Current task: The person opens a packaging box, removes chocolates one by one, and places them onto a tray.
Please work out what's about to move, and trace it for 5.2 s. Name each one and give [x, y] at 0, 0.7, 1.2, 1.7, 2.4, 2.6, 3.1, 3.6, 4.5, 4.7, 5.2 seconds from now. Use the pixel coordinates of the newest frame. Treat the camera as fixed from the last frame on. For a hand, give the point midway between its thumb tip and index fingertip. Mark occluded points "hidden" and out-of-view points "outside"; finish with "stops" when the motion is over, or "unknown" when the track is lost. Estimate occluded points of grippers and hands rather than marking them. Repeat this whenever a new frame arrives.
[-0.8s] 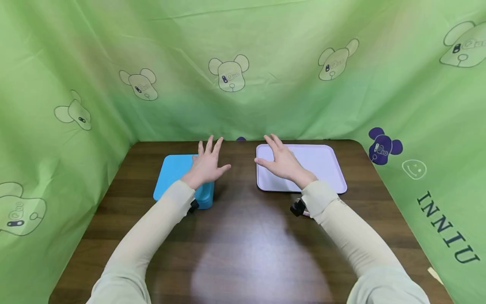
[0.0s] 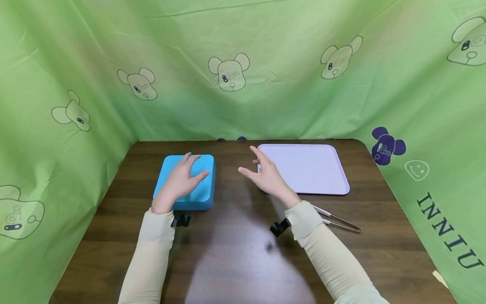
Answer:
blue square tin lid: [185, 177] [185, 177] [185, 177] [185, 177] [186, 177] [186, 177] [192, 180] [202, 185] [216, 196] [217, 197] [219, 199]
blue tin chocolate box base: [186, 189] [186, 189] [186, 189] [186, 189] [187, 189] [187, 189] [192, 192] [202, 198] [215, 207] [217, 208] [218, 211]
left hand: [217, 163] [174, 169] [162, 181] [165, 187] [170, 185] [170, 185] [176, 188] [187, 194] [199, 205] [200, 206] [202, 209]
right hand: [257, 157] [250, 167] [238, 178] [227, 185] [221, 188] [221, 188] [228, 191] [239, 197] [254, 209] [256, 210] [259, 214]

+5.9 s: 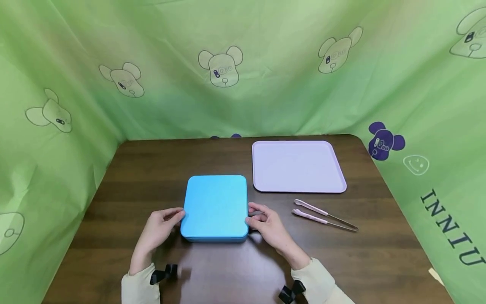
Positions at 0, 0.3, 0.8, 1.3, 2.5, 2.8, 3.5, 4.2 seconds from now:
left hand: [197, 211] [197, 209] [197, 211] [198, 212] [197, 212] [197, 211] [196, 210] [195, 201]

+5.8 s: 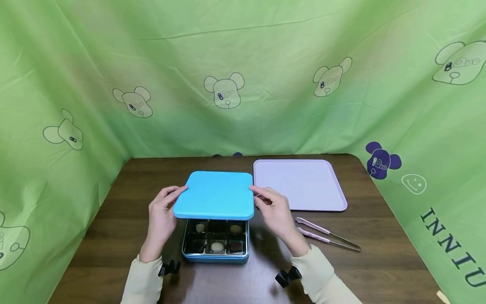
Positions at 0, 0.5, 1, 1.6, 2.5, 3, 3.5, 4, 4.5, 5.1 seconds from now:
blue square tin lid: [216, 193] [211, 180] [216, 168] [218, 159] [220, 159] [222, 165] [223, 169] [222, 175] stops
left hand: [196, 192] [192, 177] [193, 170] [198, 160] [206, 158] [210, 163] [211, 167] [211, 173] [211, 173] [200, 172]
right hand: [264, 192] [261, 181] [263, 173] [262, 163] [260, 164] [260, 168] [260, 172] [256, 175] [255, 177] [269, 172]

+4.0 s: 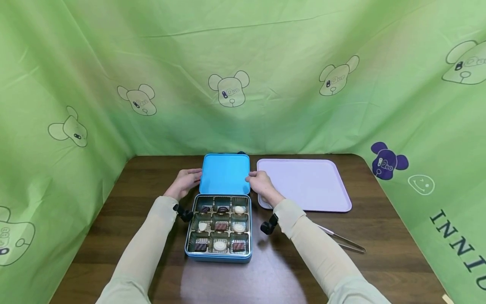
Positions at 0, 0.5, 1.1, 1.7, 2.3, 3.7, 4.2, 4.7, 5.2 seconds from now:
pink-tipped metal tongs: [333, 236] [333, 236] [333, 236] [333, 236] [333, 236] [329, 232] [328, 232] [323, 230] [308, 212]
left hand: [215, 172] [214, 172] [203, 171] [197, 174] [203, 200] [206, 213] [206, 212] [211, 213] [211, 213]
right hand: [260, 175] [259, 176] [273, 171] [288, 181] [314, 200] [334, 230] [332, 231] [328, 229] [314, 210]

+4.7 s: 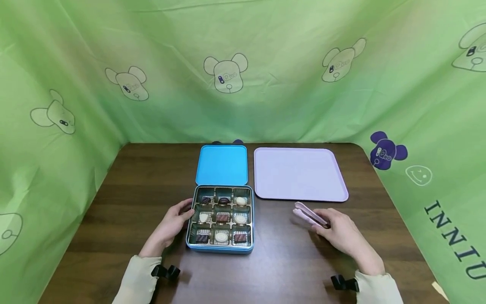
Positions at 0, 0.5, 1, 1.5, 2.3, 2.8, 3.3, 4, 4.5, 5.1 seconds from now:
pink-tipped metal tongs: [323, 222] [308, 204] [283, 192] [264, 189] [252, 194] [246, 198] [241, 200] [240, 199] [244, 200] [246, 196]
right hand: [325, 220] [312, 201] [286, 189] [271, 185] [266, 195] [263, 198] [258, 199] [254, 198] [259, 198] [263, 191]

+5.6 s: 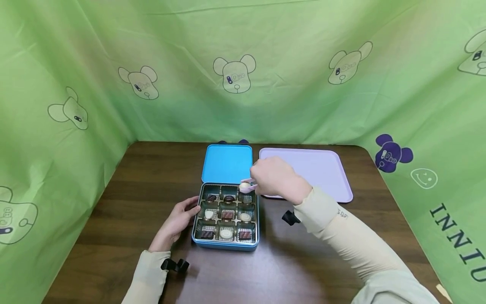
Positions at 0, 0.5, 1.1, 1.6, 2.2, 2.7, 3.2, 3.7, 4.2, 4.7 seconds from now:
pink-tipped metal tongs: [256, 183] [260, 176] [266, 170] [274, 170] [278, 173] [278, 179] [279, 181] [279, 180] [267, 171] [246, 184]
round white chocolate: [245, 187] [248, 180] [253, 174] [262, 172] [268, 176] [269, 182] [270, 184] [270, 183] hidden hidden
right hand: [273, 186] [276, 181] [282, 176] [291, 173] [294, 175] [290, 180] [290, 183] [294, 181] [281, 176] [257, 186]

